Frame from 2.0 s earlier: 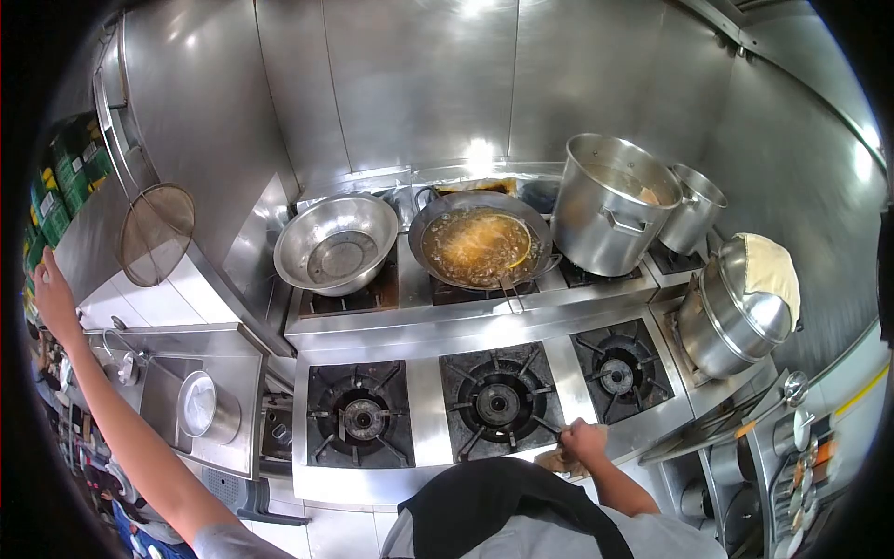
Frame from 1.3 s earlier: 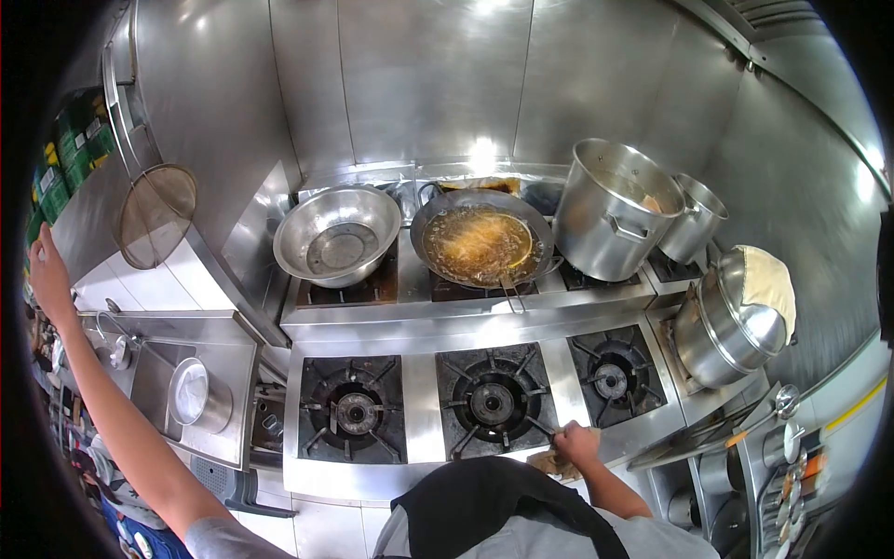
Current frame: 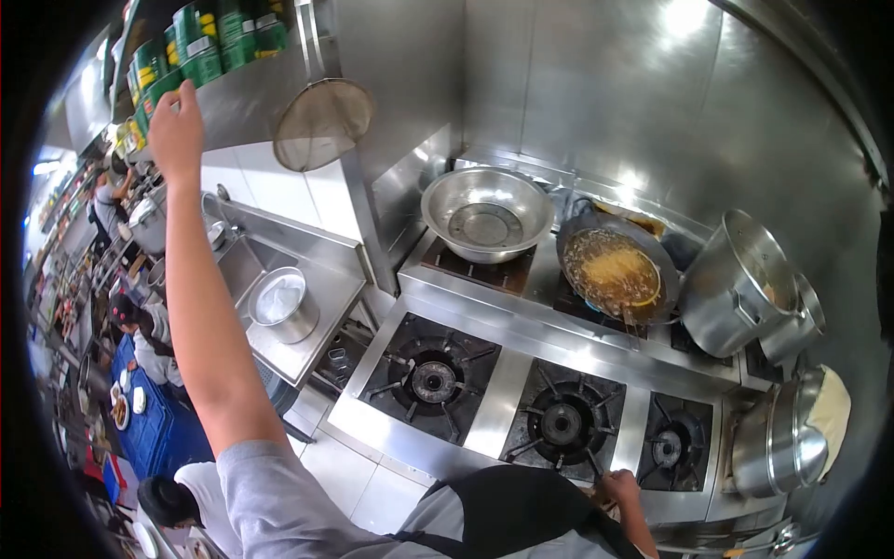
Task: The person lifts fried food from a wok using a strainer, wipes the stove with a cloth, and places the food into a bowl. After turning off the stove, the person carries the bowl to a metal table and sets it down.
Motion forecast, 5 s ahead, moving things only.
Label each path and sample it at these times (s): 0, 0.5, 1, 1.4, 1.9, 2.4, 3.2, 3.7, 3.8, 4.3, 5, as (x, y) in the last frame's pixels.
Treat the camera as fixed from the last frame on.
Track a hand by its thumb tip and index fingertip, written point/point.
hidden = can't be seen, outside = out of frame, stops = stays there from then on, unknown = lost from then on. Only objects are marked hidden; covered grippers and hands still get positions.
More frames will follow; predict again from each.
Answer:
left hand: (189, 82)/(182, 95) (184, 87)/(181, 101) (177, 91)/(179, 105) (185, 97)/(183, 85) (190, 94)/(175, 92) (190, 90)/(175, 90) (192, 94)/(179, 94) (191, 89)/(180, 95) (191, 90)/(180, 94) (190, 90)/(175, 96) (179, 109)/(184, 85)
right hand: (610, 477)/(614, 480) (665, 361)/(640, 370) (640, 336)/(620, 346) (627, 326)/(613, 331) (625, 334)/(625, 333) (632, 338)/(630, 340) (627, 335)/(624, 331) (629, 336)/(627, 331) (630, 336)/(628, 331) (655, 350)/(630, 356) (609, 489)/(613, 487)

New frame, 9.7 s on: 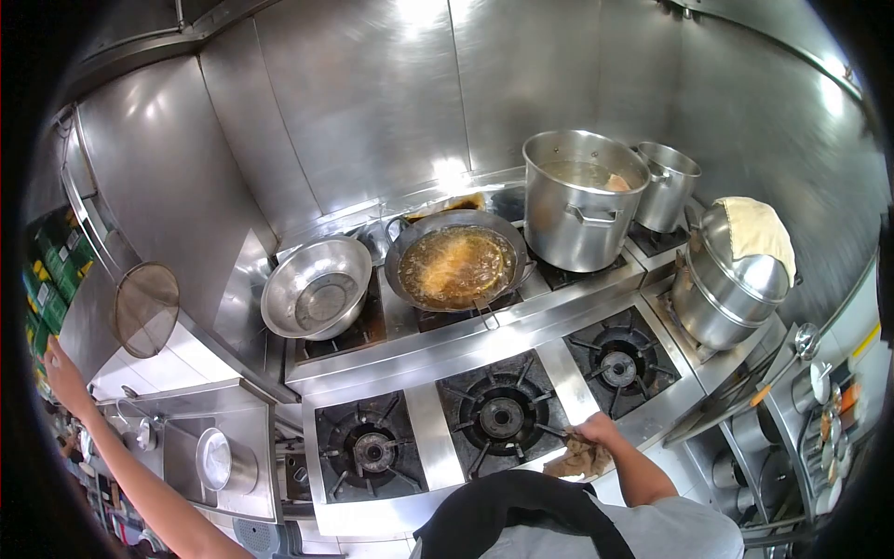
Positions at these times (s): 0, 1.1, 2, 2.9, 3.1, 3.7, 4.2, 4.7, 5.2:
right hand: (576, 430)/(586, 427) (579, 430)/(587, 427) (568, 412)/(573, 415) (471, 322)/(472, 323) (476, 324)/(478, 326) (482, 316)/(481, 317) (487, 309)/(483, 310) (505, 324)/(493, 343) (578, 444)/(583, 438)

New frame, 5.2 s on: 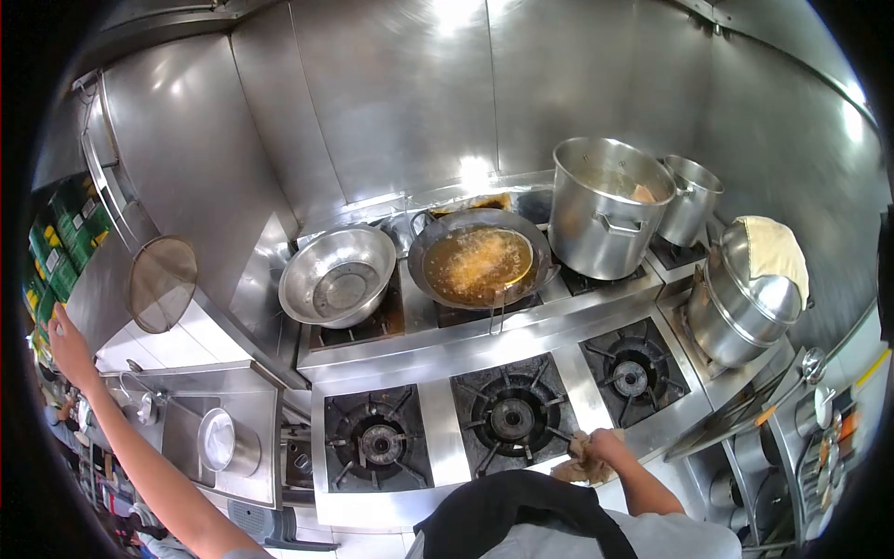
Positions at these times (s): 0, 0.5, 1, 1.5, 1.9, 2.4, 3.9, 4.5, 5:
right hand: (587, 449)/(592, 444) (583, 451)/(588, 449) (566, 427)/(574, 424) (484, 319)/(487, 321) (513, 322)/(517, 320) (526, 324)/(528, 326) (510, 313)/(511, 312) (522, 315)/(525, 315) (504, 303)/(507, 303)

